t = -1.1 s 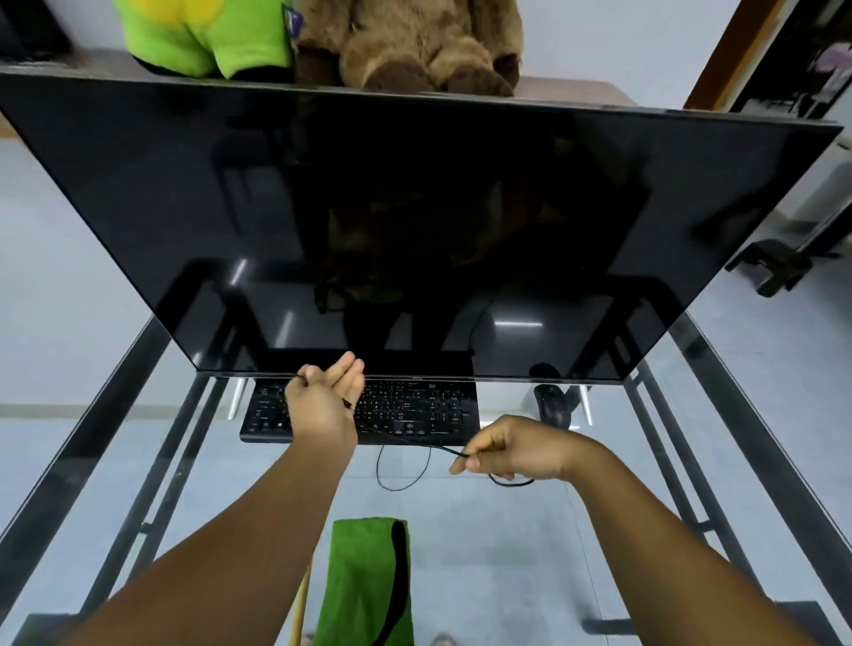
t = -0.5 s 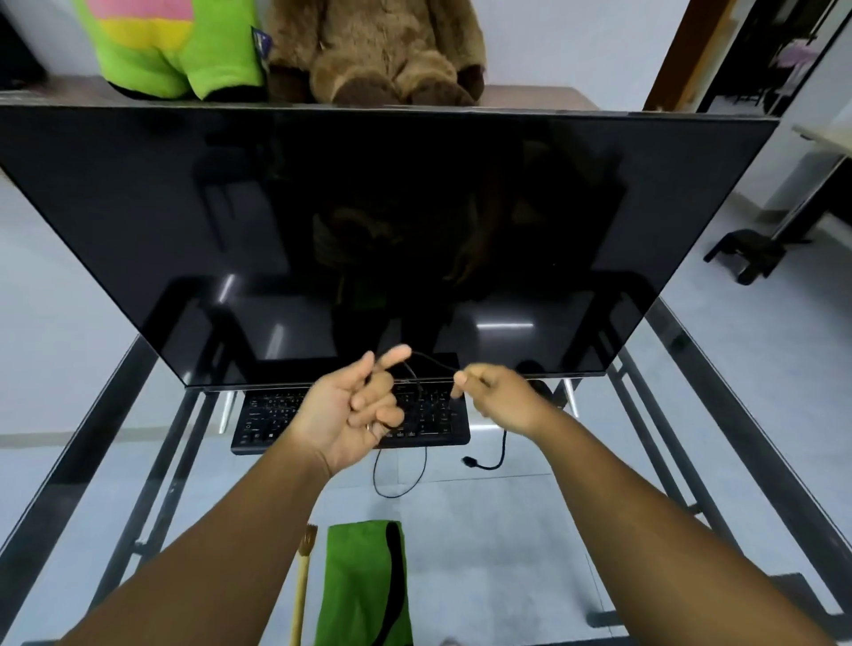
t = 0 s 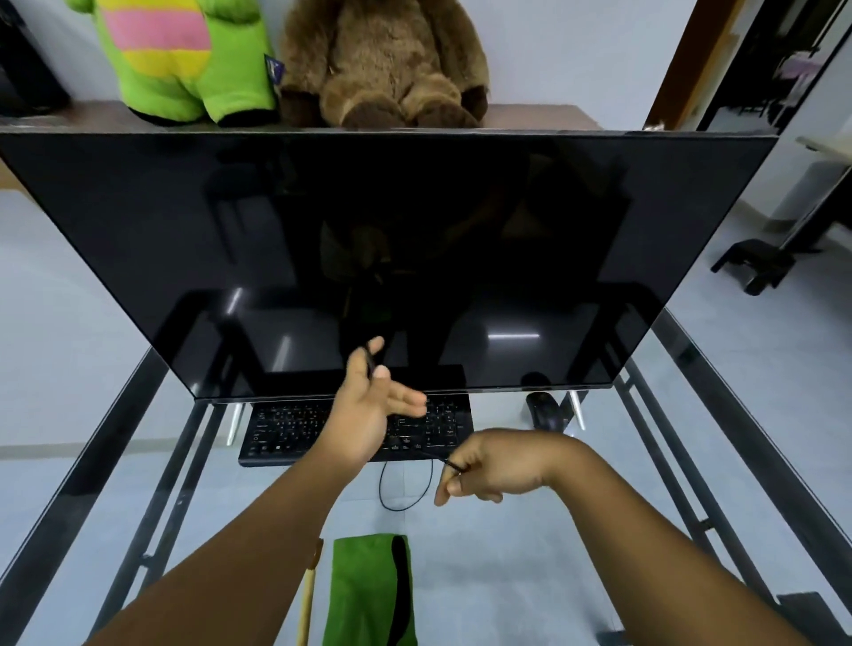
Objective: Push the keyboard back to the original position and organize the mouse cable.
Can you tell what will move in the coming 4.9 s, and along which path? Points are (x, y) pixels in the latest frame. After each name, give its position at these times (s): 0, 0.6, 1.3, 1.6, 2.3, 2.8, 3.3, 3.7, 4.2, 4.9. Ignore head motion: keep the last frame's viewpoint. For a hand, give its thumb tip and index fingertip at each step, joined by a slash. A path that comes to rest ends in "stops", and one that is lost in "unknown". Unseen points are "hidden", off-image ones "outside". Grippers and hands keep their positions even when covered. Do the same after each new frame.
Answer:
black mouse cable: (423, 440) (449, 416) (458, 401) (482, 402) (507, 429) (497, 423) (499, 422) stops
left hand: (380, 363)/(382, 342) (427, 384)/(429, 409) (431, 374)/(442, 398) (454, 401)/(469, 393) (451, 434)/(441, 406) (437, 441)/(422, 407) (419, 440)/(407, 408) (413, 447)/(400, 414) (399, 452)/(384, 418) (306, 542)/(287, 549)
right hand: (447, 486)/(437, 499) (461, 386)/(454, 384) (468, 392)/(474, 379) (498, 392)/(514, 384) (520, 418)/(530, 414) (516, 405)/(523, 410) (502, 421)/(517, 419) (491, 441)/(515, 428) (491, 431)/(520, 420) (363, 544)/(410, 531)

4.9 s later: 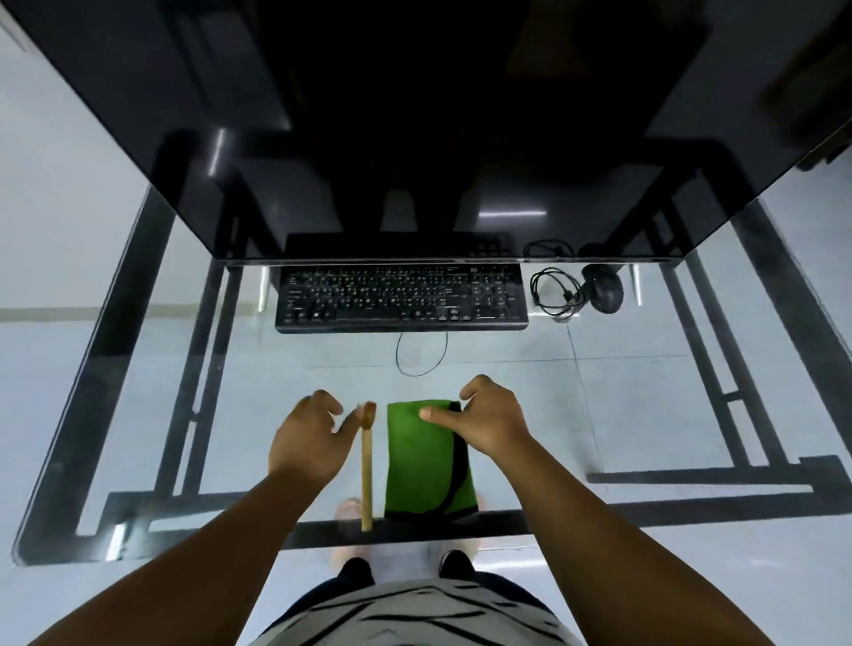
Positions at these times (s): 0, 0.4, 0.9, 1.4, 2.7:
green cloth with black trim: (429, 459) (431, 456) (415, 349) (251, 98) outside
wooden-handled brush: (367, 466) (361, 467) (326, 350) (41, 49) outside
left hand: (362, 407)/(341, 412) (370, 463)/(351, 472) (332, 351)/(326, 358) (66, 65)/(54, 61) outside
right hand: (421, 410)/(462, 399) (426, 433)/(445, 427) (412, 331)/(422, 322) (226, 24)/outside outside

